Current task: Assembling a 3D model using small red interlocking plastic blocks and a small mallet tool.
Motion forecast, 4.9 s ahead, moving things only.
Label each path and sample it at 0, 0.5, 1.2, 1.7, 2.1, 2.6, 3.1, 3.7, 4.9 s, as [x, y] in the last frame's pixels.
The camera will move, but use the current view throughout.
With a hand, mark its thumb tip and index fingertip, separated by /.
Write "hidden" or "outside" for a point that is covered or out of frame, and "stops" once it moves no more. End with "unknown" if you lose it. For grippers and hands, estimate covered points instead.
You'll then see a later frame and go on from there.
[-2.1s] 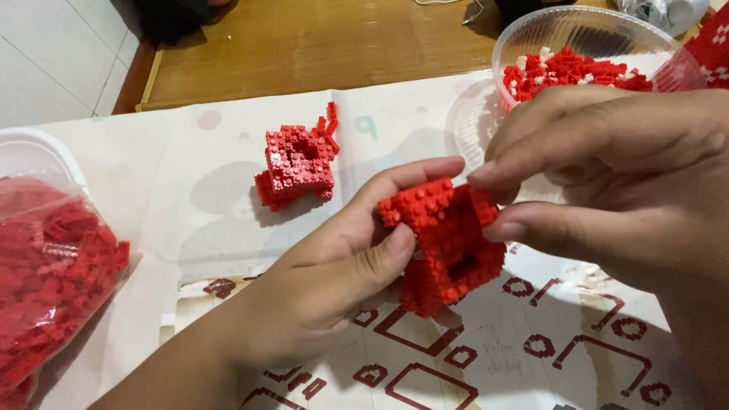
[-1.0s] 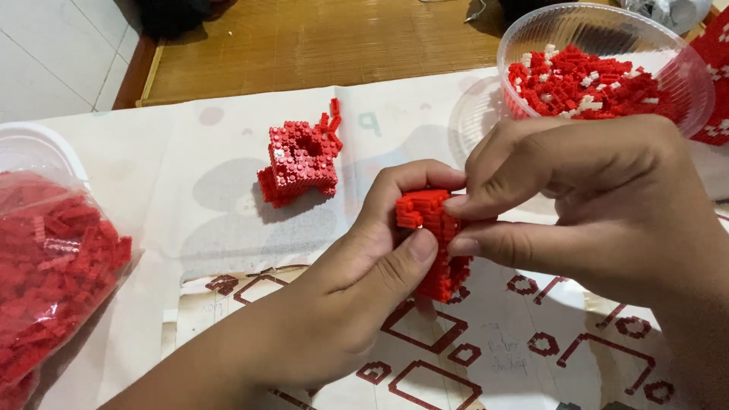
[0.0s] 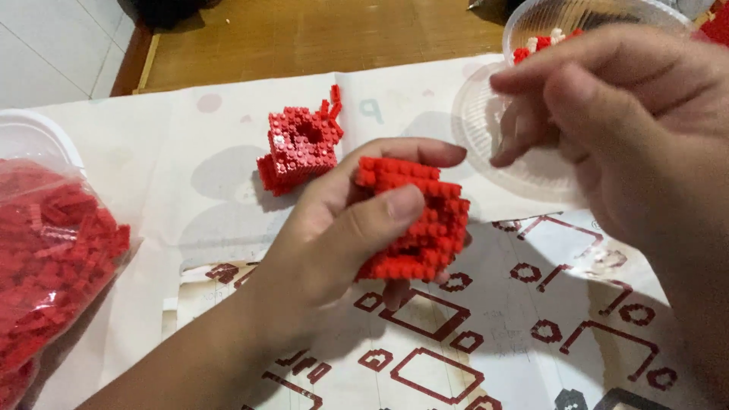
red block model section: [415, 221] [402, 210] [358, 182] [229, 128] [285, 160] [309, 164] [372, 175] [395, 201] [408, 213]
small red block: hidden hidden hidden hidden hidden hidden [461, 121] [433, 166] hidden
left hand: [418, 202]/[454, 158] [394, 175]/[436, 147] [285, 121]/[389, 115] [101, 110]/[237, 42] [154, 122]/[317, 67] [231, 123]/[338, 73] [331, 128]/[389, 120] [357, 152]/[413, 151] [381, 174]/[436, 167]
right hand: [556, 81]/[507, 80] [601, 23]/[567, 44] [611, 11]/[619, 39] [404, 186]/[402, 161] [368, 144]/[371, 144] [391, 140]/[364, 128] [445, 149]/[476, 106] [445, 180]/[447, 146] [431, 200]/[440, 180]

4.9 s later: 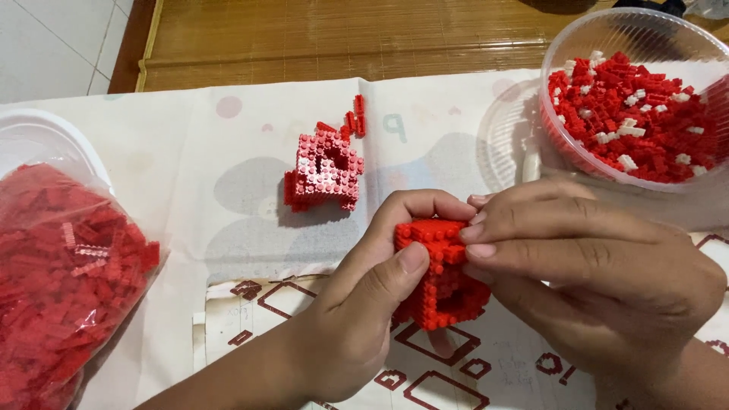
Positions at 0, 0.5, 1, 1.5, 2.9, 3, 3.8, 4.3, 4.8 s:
red block model section: [442, 273] [442, 274] [441, 275] [442, 276] [445, 289] stops
left hand: [423, 248]/[468, 221] [423, 247]/[474, 214] [424, 249]/[476, 212] [426, 250]/[479, 211] [432, 256]/[482, 232] [433, 256]/[482, 233] [445, 263]/[484, 231] [446, 259]/[484, 236] [432, 250]/[477, 226]
right hand: [463, 259]/[476, 247] [461, 262]/[469, 248] [456, 269]/[470, 254] [457, 252]/[469, 253] [470, 282]/[469, 270] [469, 286]/[470, 270] [474, 287]/[491, 287] [484, 289]/[498, 298] [467, 276]/[481, 244]

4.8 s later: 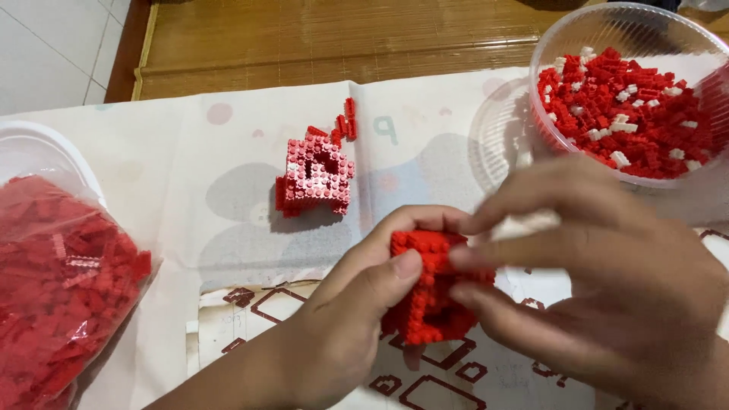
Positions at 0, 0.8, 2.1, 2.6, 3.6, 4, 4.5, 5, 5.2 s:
red block model section: [435, 287] [453, 319] [425, 293] [399, 248] [382, 231] [390, 227] [379, 220] [376, 222] [378, 215]
small white mallet: [526, 166] [526, 166] hidden [515, 164] [495, 197] [524, 98] [665, 113] [488, 135] [502, 130]
left hand: [418, 254]/[466, 227] [423, 298]/[482, 245] [415, 318]/[457, 236] [351, 192]/[446, 194] [339, 177]/[430, 198] [346, 185]/[413, 186] [325, 176]/[390, 158] [327, 182]/[393, 151] [330, 178]/[388, 155]
right hand: [454, 279]/[467, 247] [463, 327]/[399, 258] [540, 183]/[502, 153] [500, 190]/[530, 164] [532, 206]/[553, 223] [577, 168]/[556, 152] [584, 227]/[549, 215] [555, 221]/[531, 214] [572, 226]/[538, 232]

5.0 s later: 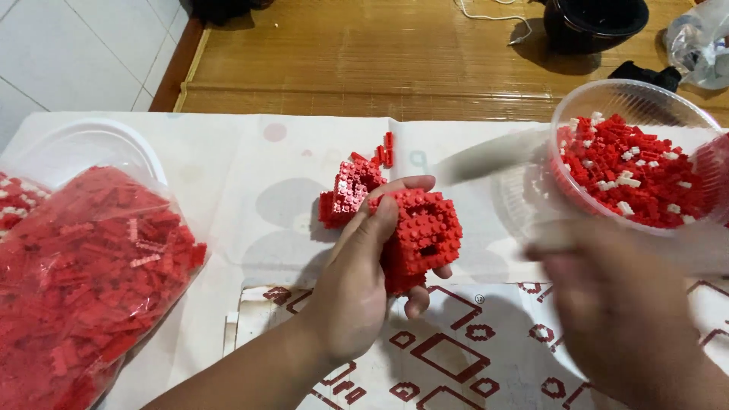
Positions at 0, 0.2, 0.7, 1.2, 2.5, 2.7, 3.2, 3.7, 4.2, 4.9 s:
red block model section: [419, 239] [419, 234] [416, 236] [418, 232] [471, 328] [472, 351] [489, 401] outside [521, 402] outside
small white mallet: [518, 177] [532, 174] [475, 202] [684, 170] [469, 244] [469, 257] stops
left hand: [386, 200]/[436, 181] [385, 198]/[430, 185] [382, 194]/[429, 181] [384, 196]/[425, 182] [499, 392]/[514, 265] [490, 404]/[520, 279] [493, 401]/[522, 373] [510, 380]/[527, 385] [504, 355]/[543, 361] [524, 408]/[575, 376]
right hand: [573, 255]/[550, 248] [588, 259]/[556, 264] [552, 260]/[534, 268] [574, 273]/[566, 273] [519, 261]/[523, 243] [576, 396]/[558, 258] [475, 407]/[457, 320] outside/[468, 359] outside/[472, 325] outside/[487, 394]

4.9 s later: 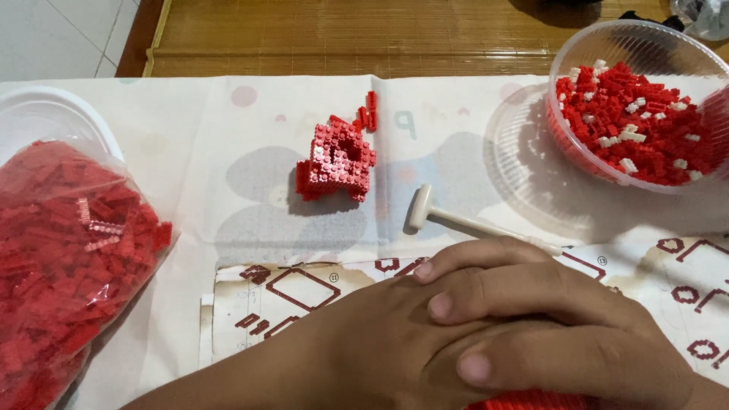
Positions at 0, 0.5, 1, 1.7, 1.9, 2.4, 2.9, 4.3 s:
red block model section: [530, 401] [520, 390] [472, 276] [477, 284] [476, 285] [462, 288] [441, 255] [429, 198]
small red block strip: hidden hidden hidden hidden hidden hidden [495, 220] [505, 283]
left hand: [511, 380]/[566, 343] [486, 351]/[532, 327] [487, 314]/[518, 240] [487, 313]/[524, 247] [488, 307]/[517, 242] [466, 282]/[510, 248] [461, 221]/[460, 213] [501, 293]/[495, 277]
right hand: outside/[470, 370] outside/[463, 348] [494, 321]/[488, 269] [494, 337]/[494, 286] [486, 324]/[491, 279] [482, 298]/[487, 266] [494, 223]/[511, 207] [488, 276]/[501, 271]

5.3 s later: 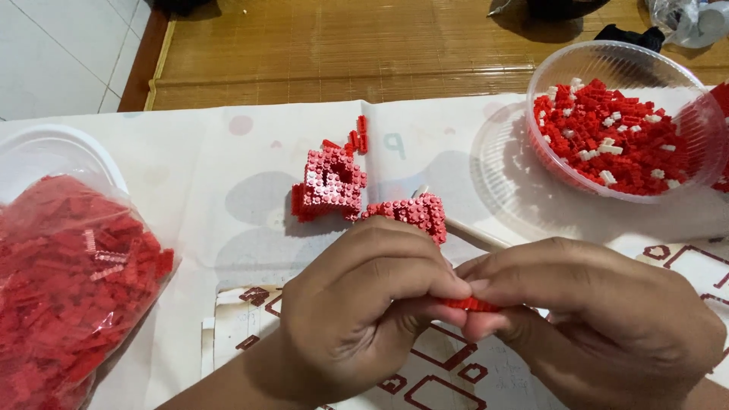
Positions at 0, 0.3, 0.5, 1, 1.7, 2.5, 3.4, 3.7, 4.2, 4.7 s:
red block model section: [410, 218] [410, 218] [410, 218] [411, 229] [446, 246] [448, 274] [475, 323] [476, 339] [481, 353] [447, 288]
small red block strip: [469, 304] [473, 302] [470, 302] [476, 223] [510, 228] [488, 248] hidden hidden hidden hidden
left hand: [459, 304]/[462, 282] [461, 306]/[460, 280] [461, 297]/[457, 276] [448, 279]/[397, 168] [458, 292]/[436, 210] [463, 318]/[446, 241] [472, 391]/[453, 325] [474, 409]/[462, 343] outside/[468, 362] [426, 287]/[424, 252]
right hand: [464, 316]/[469, 290] [464, 314]/[475, 290] [463, 313]/[472, 286] [474, 233]/[494, 211] [507, 236]/[511, 205] [480, 259]/[486, 232] [499, 372]/[471, 271] [497, 378]/[494, 335] [500, 395]/[501, 348] [509, 274]/[458, 236]

